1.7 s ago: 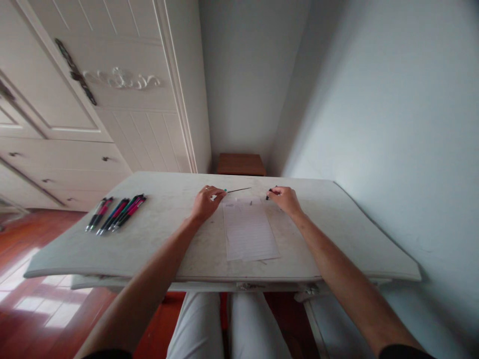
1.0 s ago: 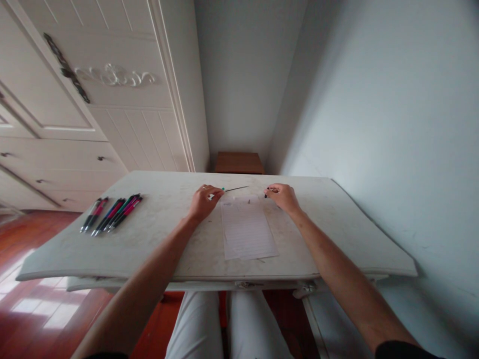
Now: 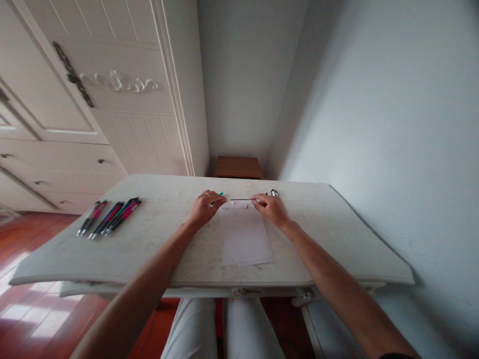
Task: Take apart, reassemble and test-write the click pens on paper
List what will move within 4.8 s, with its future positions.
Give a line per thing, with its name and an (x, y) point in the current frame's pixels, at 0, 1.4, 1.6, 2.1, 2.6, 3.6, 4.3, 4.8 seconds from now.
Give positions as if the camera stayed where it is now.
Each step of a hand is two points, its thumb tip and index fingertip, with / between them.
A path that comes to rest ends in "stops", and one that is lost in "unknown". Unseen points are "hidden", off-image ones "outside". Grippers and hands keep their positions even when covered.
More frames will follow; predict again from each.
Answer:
left hand: (226, 200)/(227, 201) (222, 199)/(223, 202) (221, 200)/(222, 203) (220, 203)/(221, 205) (208, 195)/(203, 199) (208, 196)/(201, 202) (219, 202)/(219, 199) (216, 201)/(218, 201)
right hand: (254, 201)/(250, 200) (258, 199)/(256, 199) (259, 201)/(258, 202) (259, 206)/(258, 207) (279, 186)/(277, 196) (287, 177)/(284, 197) (248, 207)/(246, 208) (241, 205)/(235, 196)

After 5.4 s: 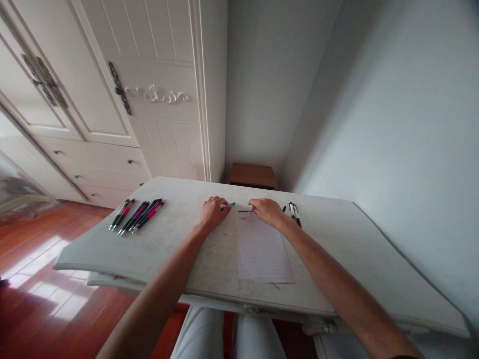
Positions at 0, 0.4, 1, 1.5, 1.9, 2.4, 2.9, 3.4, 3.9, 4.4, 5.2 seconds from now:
thin ink refill: (245, 211) (246, 212) (254, 196) (255, 193) (252, 196) (256, 194) (257, 199) (255, 200) (254, 199) (258, 196) (257, 197)
left hand: (229, 206)/(228, 206) (229, 204)/(228, 206) (247, 213)/(243, 208) (250, 215)/(249, 214) (249, 213)/(249, 214) (243, 203)/(244, 207) (235, 201)/(238, 204) (238, 202)/(240, 205) (239, 199)/(241, 198) (231, 207)/(227, 204) (235, 202)/(236, 201)
right hand: (256, 208)/(249, 208) (255, 207)/(250, 209) (264, 200)/(257, 196) (263, 198)/(257, 191) (261, 199)/(255, 193) (267, 195)/(259, 192) (266, 198)/(258, 196) (265, 199)/(257, 197) (265, 199)/(258, 196) (269, 197)/(262, 194) (268, 197)/(261, 195)

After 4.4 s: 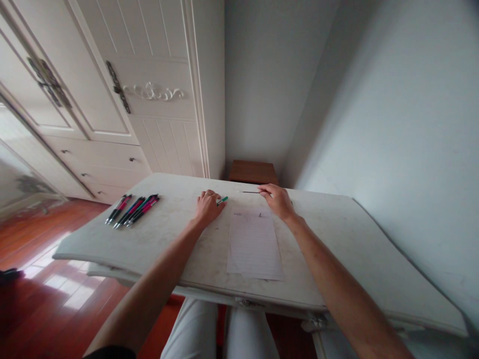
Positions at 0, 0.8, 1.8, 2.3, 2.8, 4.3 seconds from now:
green click pen barrel: (221, 200) (226, 197) (233, 202) stops
thin ink refill: (251, 191) (251, 193) (247, 199) (247, 199) (245, 200) (248, 196)
left hand: (225, 202)/(222, 200) (228, 198)/(230, 196) (234, 203)/(236, 201) stops
right hand: (262, 192)/(255, 189) (261, 192)/(254, 190) (254, 198)/(247, 196) (255, 197)/(248, 195) (251, 200)/(246, 198) (275, 204)/(276, 205)

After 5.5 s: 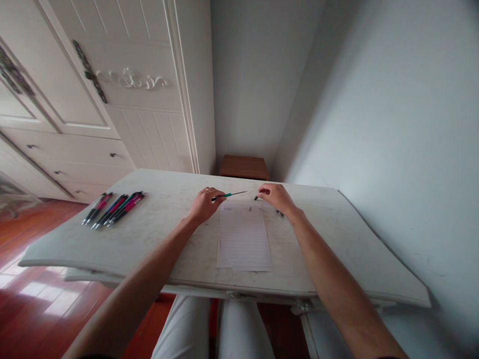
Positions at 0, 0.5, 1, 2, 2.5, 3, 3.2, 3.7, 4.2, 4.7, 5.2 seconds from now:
right hand: (258, 195)/(257, 193) (254, 196)/(252, 192) (264, 201)/(266, 204) (265, 204)/(263, 207) (265, 208)/(264, 211) (257, 197)/(259, 201) (255, 199)/(256, 202) (254, 199)/(255, 203) (253, 200)/(254, 205) (249, 201)/(250, 207) (248, 198)/(248, 201)

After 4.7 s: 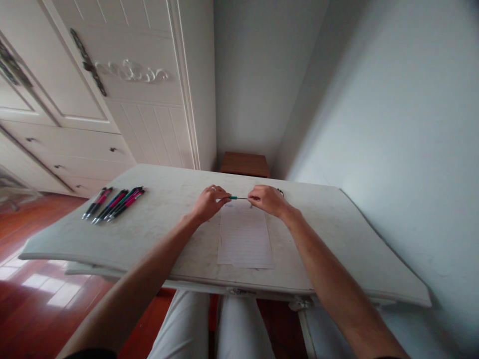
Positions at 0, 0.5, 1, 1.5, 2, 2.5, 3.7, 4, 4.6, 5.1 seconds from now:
green click pen barrel: (228, 198) (228, 197) (223, 193) (222, 193) (222, 194) (223, 195) (227, 196) (226, 194) (228, 191) (229, 188)
black pen grip section: (254, 198) (257, 196) (258, 197) (256, 191) (253, 192) (251, 192) (240, 194) (239, 194) (242, 191) (245, 190)
left hand: (230, 199)/(233, 197) (230, 198)/(232, 196) (226, 194)/(228, 193) (224, 194)/(226, 194) (225, 195)/(228, 194) (226, 195)/(228, 195) (229, 196)/(231, 195) (228, 195)/(229, 195) (222, 184)/(217, 200) (230, 192)/(226, 181)
right hand: (251, 198)/(251, 204) (250, 195)/(249, 198) (260, 199)/(262, 198) (260, 192)/(259, 193) (257, 194)/(256, 194) (255, 193)/(254, 195) (243, 191)/(241, 196) (243, 191)/(241, 196) (246, 190)/(244, 193) (249, 189)/(247, 191)

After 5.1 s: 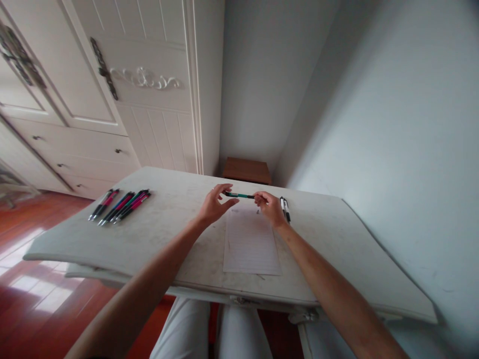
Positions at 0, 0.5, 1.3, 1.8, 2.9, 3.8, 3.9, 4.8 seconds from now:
left hand: (237, 199)/(233, 187) (230, 195)/(232, 191) (233, 197)/(232, 193) (229, 193)/(230, 195) (230, 189)/(230, 200) (235, 197)/(231, 190) (232, 191)/(229, 189) (233, 197)/(230, 194)

